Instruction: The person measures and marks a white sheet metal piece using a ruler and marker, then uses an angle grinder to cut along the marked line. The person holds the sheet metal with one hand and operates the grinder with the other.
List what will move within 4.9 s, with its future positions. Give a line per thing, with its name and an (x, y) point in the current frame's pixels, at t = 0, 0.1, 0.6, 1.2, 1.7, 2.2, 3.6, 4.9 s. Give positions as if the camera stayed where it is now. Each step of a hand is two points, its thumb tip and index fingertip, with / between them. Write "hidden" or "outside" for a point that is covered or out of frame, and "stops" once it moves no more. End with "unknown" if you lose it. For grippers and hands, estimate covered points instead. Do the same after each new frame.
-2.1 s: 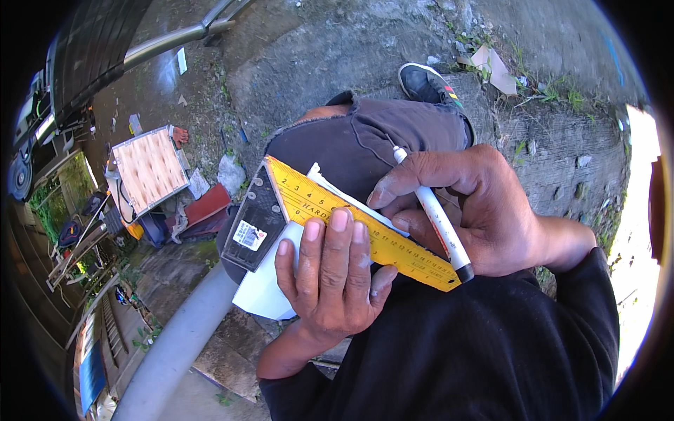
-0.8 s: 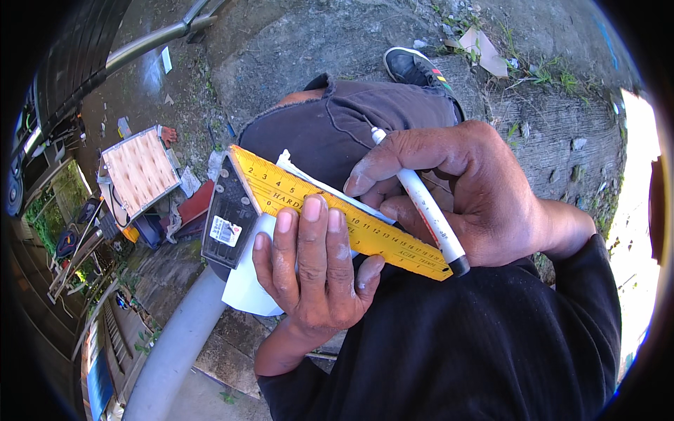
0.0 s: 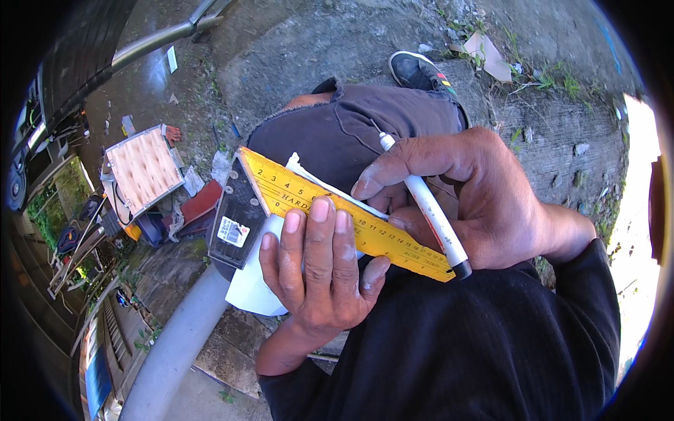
white marker pen: (428, 205) (428, 206) (530, 189) (473, 168) (481, 157) (482, 161) (488, 202) (470, 214)
right hand: (399, 218)/(369, 194) (399, 218)/(371, 193) (534, 275)/(420, 185) (420, 186)/(396, 174) (429, 175)/(401, 164) (428, 178)/(406, 169) (430, 218)/(424, 210) (414, 218)/(406, 205)

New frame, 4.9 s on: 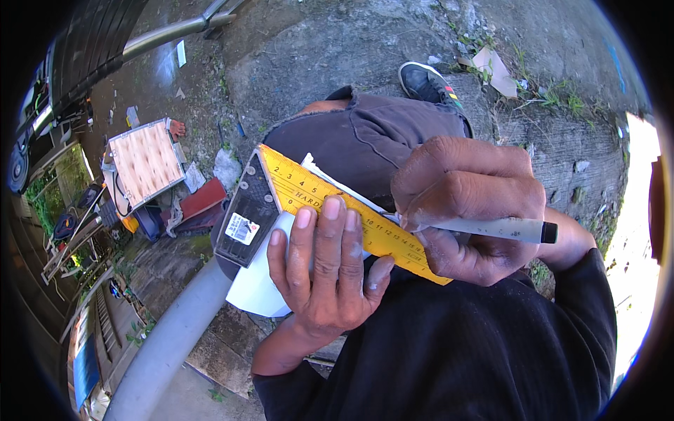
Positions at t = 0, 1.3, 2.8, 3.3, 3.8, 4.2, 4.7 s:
white marker pen: (476, 225) (471, 209) (454, 191) (460, 174) (448, 156) (456, 172) (468, 188)
right hand: (424, 227)/(417, 215) (403, 213)/(402, 199) (383, 201)/(383, 183) (382, 182)/(379, 168) (365, 183)/(369, 163) (373, 192)/(385, 174) (392, 204)/(400, 189)

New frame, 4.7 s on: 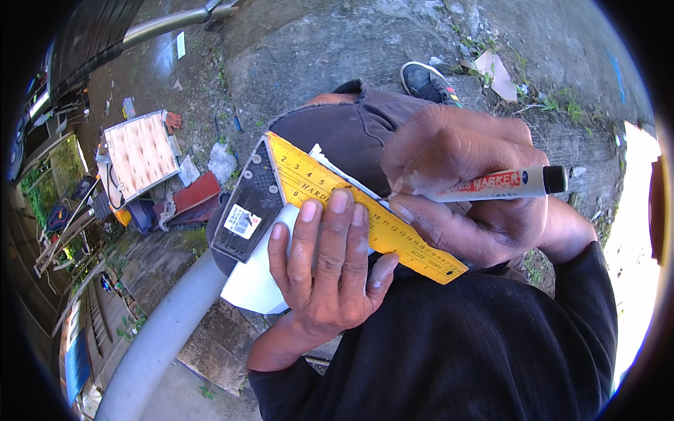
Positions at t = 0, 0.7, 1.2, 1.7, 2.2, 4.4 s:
yellow try square ruler with black handle: (326, 183) (323, 185) (323, 185) (339, 196) (352, 202) (313, 291)
white sheet metal piece: (259, 269) (255, 271) (255, 272) (264, 271) (323, 234) (311, 235)
white marker pen: (479, 186) (476, 194) (495, 210) (501, 247) (477, 223) outside
left hand: (389, 253)/(352, 207) (389, 251)/(349, 206) (388, 252)/(350, 206) (377, 259)/(341, 216) (289, 225)/(242, 177) (283, 276)/(277, 278)
right hand: (402, 200)/(412, 185) (407, 209)/(424, 199) (434, 224)/(451, 208) (450, 224)/(444, 200) (434, 218)/(427, 196) outside

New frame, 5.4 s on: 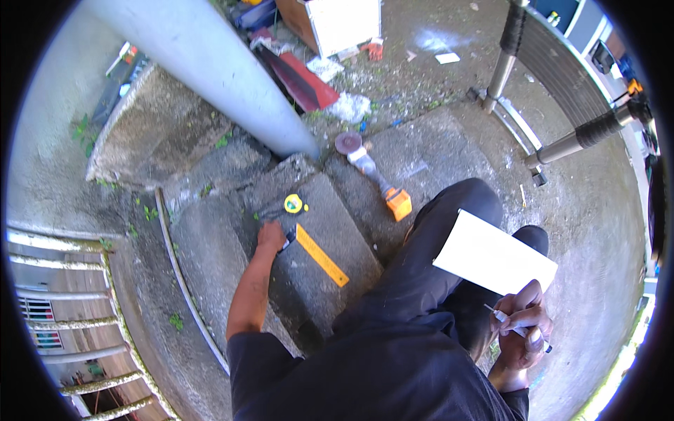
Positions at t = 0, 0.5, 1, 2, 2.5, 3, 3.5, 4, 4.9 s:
yellow try square ruler with black handle: (314, 248) (314, 248) (314, 248) (314, 248) (314, 248) (314, 248) (314, 248) (317, 251) (277, 175)
white sheet metal piece: (493, 257) (493, 257) (493, 257) (493, 257) (493, 257) (493, 257) (493, 257) (493, 257) (516, 273)
white marker pen: (521, 329) (535, 301) (535, 314) (525, 291) (501, 273) (282, 186) (282, 199) stops
translucent marker cap: hidden hidden (489, 255) (482, 280) (473, 265) (266, 195) hidden hidden hidden
left hand: (278, 232)/(276, 228) (277, 221)/(273, 219) (484, 272)/(487, 237) (486, 289)/(495, 271) (469, 272)/(476, 255) (277, 193)/(271, 189) (275, 203)/(270, 197) (288, 247)/(284, 236) (269, 194)/(256, 196)
right hand: (541, 334)/(504, 329) (529, 308)/(521, 296) (522, 321)/(521, 312) (513, 295)/(519, 287) (486, 273)/(491, 263) (448, 329)/(448, 312) (444, 323)/(443, 307) (480, 293)/(467, 283) (507, 295)/(498, 279)

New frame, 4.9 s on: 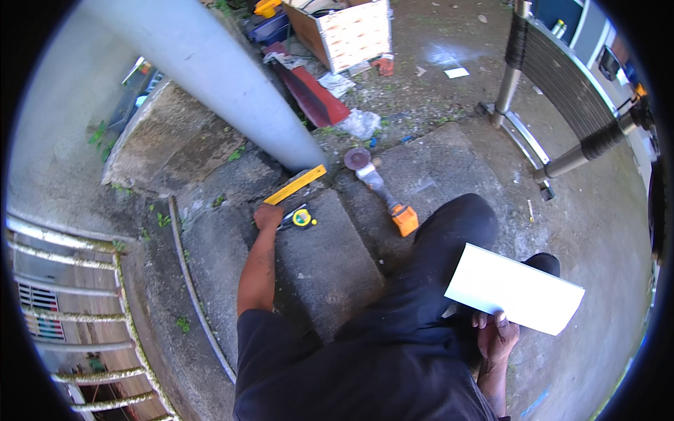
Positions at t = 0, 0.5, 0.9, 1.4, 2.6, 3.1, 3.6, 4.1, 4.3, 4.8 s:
yellow try square ruler with black handle: (288, 189) (306, 179) (292, 189) stops
white sheet metal piece: (514, 289) (556, 220) (510, 153) (343, 186) (401, 193) (416, 194) (435, 192) stops
orange and grey cordless angle grinder: (381, 191) (381, 191) (381, 191) (381, 191) (486, 180) (536, 287) (565, 279) (573, 275) (569, 282) (565, 273)
left hand: (280, 207)/(267, 208) (299, 182)/(276, 165) (468, 219)/(469, 123) (358, 229)/(316, 186) (399, 218)/(387, 181) (405, 210)/(407, 178) (521, 200)/(527, 158) (533, 323)/(543, 287) (531, 330)/(538, 300) (531, 315)/(535, 299)
right hand: (505, 311)/(498, 295) (533, 253)/(527, 246) (459, 211)/(450, 190) (430, 176)/(425, 162) (484, 201)/(491, 183) (516, 295)/(526, 280) (559, 276)/(570, 265) (569, 274)/(578, 282) (567, 277)/(582, 279) (564, 277)/(570, 265)

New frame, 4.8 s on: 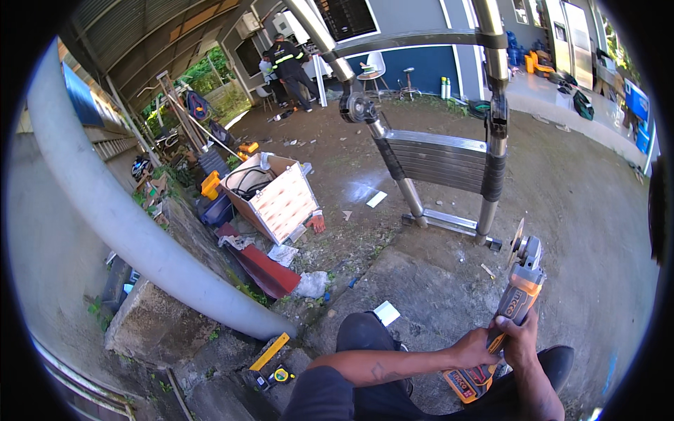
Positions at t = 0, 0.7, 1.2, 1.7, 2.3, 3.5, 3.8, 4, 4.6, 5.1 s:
orange and grey cordless angle grinder: (510, 310) (490, 318) (495, 310) (497, 311) (473, 329) (471, 327) (470, 332) (470, 333) (470, 323) (472, 334)
left hand: (500, 360)/(500, 345) (490, 365)/(493, 363) (473, 370)/(477, 363) (473, 366)/(475, 361) (487, 357)/(483, 360) stops
right hand: (501, 318)/(507, 303) (514, 306)/(490, 314) (489, 315)/(487, 312) (490, 308)/(478, 312) (499, 305)/(484, 317) (495, 303)/(486, 319) (493, 309)/(492, 326) (492, 311)/(491, 329) (489, 304)/(476, 311) (488, 310)/(474, 314)

